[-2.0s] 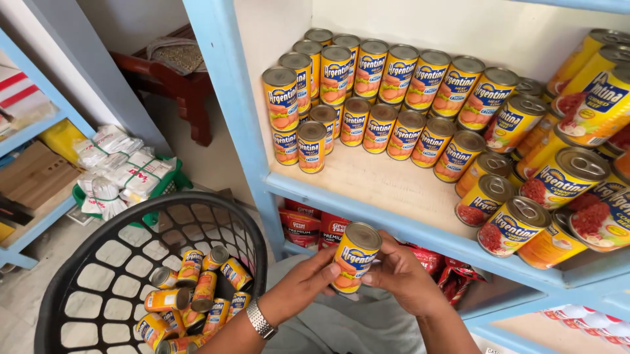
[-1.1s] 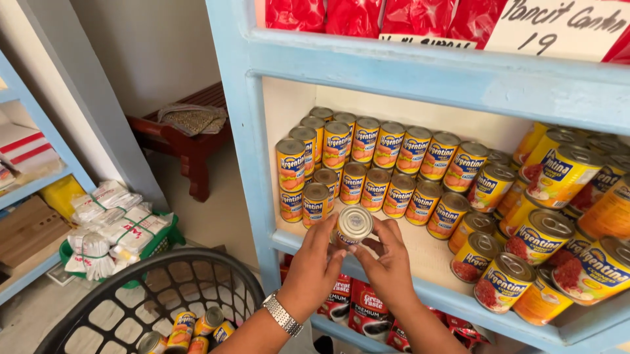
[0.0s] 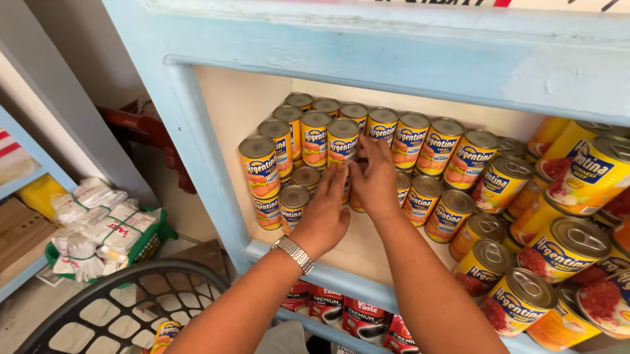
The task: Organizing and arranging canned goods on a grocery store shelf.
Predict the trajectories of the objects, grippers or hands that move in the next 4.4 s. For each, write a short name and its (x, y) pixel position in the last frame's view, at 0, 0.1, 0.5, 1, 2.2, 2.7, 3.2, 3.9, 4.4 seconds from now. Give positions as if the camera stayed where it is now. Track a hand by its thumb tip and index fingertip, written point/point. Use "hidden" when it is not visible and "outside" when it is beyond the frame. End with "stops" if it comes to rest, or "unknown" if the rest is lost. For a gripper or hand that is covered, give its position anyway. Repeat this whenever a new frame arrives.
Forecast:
small yellow Argentina meat loaf can: hidden hidden hidden hidden hidden hidden outside (283, 301) (305, 280)
left hand: (345, 211)/(342, 164) (347, 212)/(342, 165) (352, 213)/(344, 162) (241, 316)/(257, 286) unknown
right hand: (350, 162)/(359, 137) (350, 161)/(360, 136) (351, 159)/(361, 133) (353, 168)/(353, 160) (350, 198)/(347, 192) (347, 210)/(345, 204) (334, 206)/(332, 199) (275, 336)/(284, 307) (298, 302)/(307, 269)

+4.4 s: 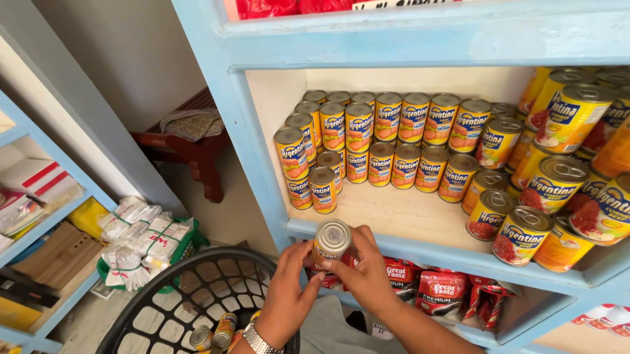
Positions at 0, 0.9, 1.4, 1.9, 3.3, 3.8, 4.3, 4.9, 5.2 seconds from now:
small yellow Argentina meat loaf can: (331, 246) (383, 163) (383, 142) (385, 134) (380, 126) stops
left hand: (321, 277)/(310, 241) (388, 216)/(364, 169) (389, 193)/(368, 149) (386, 200)/(377, 154) (325, 279)/(337, 258) (245, 326)/(252, 308) outside/(256, 343) outside (236, 336)/(232, 327)
right hand: (328, 261)/(331, 232) (383, 180)/(388, 150) (381, 155)/(385, 127) (385, 154)/(396, 121) (415, 155)/(411, 147) unknown

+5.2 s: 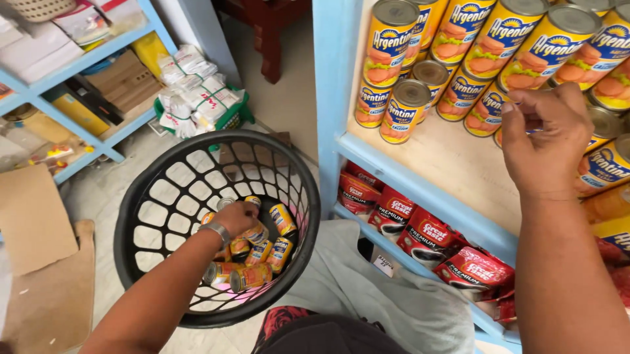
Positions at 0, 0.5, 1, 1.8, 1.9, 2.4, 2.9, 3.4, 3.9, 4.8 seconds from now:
small yellow Argentina meat loaf can: (248, 208) (298, 222) (421, 193) (555, 117) (556, 103) (566, 78) (566, 75) (574, 72) stops
left hand: (256, 224)/(254, 214) (274, 214)/(288, 202) (392, 214)/(399, 185) (509, 181)/(532, 115) (514, 169)/(533, 102) (508, 166)/(534, 106) (503, 182)/(521, 151) (504, 186)/(505, 177) (506, 197)/(503, 191) outside
right hand: (510, 109)/(512, 102) (438, 164)/(436, 157) (415, 211)/(411, 196) (536, 140)/(559, 127) (540, 128)/(565, 107) (551, 103)/(599, 71) (547, 108)/(607, 76) (498, 126)/(502, 117) (474, 140)/(474, 133) (460, 144)/(469, 126)

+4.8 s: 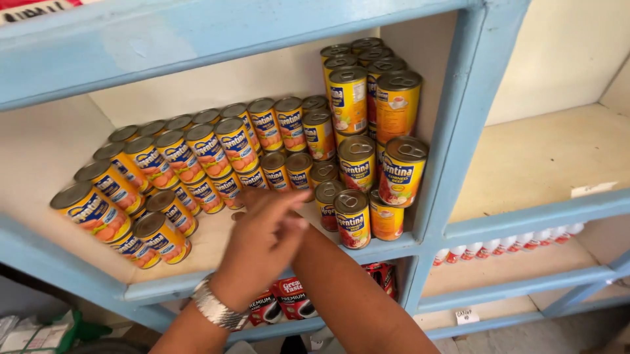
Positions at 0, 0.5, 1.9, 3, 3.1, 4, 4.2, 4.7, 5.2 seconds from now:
large Argentina corned beef can: (401, 172) (401, 176) (327, 160) (330, 155) (332, 156) (329, 151) stops
large Argentina corned beef can: (352, 219) (352, 219) (352, 219) (352, 219) (352, 219) (366, 225) (354, 224) (339, 189) (340, 182)
left hand: (301, 224)/(304, 195) (413, 207)/(413, 157) (330, 176)/(324, 141) (324, 173)/(332, 139) (324, 174)/(332, 140) (374, 234)/(368, 197) (360, 229)/(347, 192) (350, 197)/(339, 164) (350, 204)/(334, 160)
right hand: (238, 220)/(237, 204) (237, 233)/(238, 220) (246, 231)/(245, 217) (244, 230)/(245, 220) (246, 231)/(246, 220) (247, 232)/(249, 223) (249, 232)/(251, 223) (254, 235)/(255, 221) (253, 237)/(254, 227)

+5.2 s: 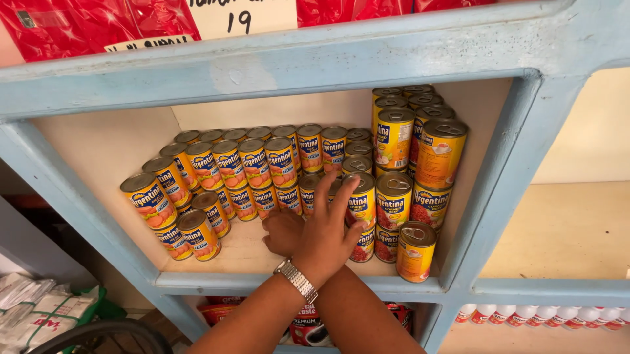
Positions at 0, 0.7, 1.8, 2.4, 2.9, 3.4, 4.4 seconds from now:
large Argentina corned beef can: (359, 202) (342, 194) stops
left hand: (364, 224)/(355, 178) (261, 243)/(258, 224) (248, 281)/(250, 263) (246, 283)/(249, 264) (246, 280)/(251, 260) (247, 280)/(252, 260) (252, 277)/(256, 255)
right hand: (268, 241)/(271, 232) (258, 247)/(257, 240) (381, 197)/(403, 174) (388, 192)/(404, 167) (349, 189)/(348, 179) (352, 185)/(350, 183) (392, 237)/(402, 225)

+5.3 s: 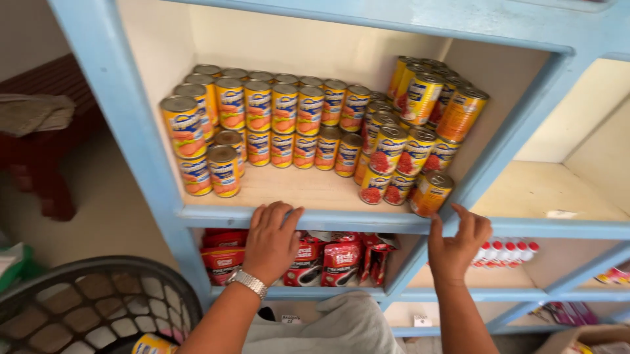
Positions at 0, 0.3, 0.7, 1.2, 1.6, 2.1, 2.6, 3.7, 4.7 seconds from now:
small yellow Argentina meat loaf can: hidden hidden hidden hidden hidden outside (255, 309) (282, 318) (319, 204)
left hand: (296, 235)/(301, 211) (265, 248)/(274, 229) (156, 348)/(164, 326) outside outside outside/(113, 353) (227, 327)/(232, 298) (265, 341)/(256, 303) (318, 224)/(306, 189)
right hand: (435, 218)/(453, 206) (426, 223)/(435, 216) (297, 305)/(293, 295) outside outside outside/(231, 353) (261, 342)/(255, 323) (310, 309)/(285, 332) (317, 225)/(326, 189)

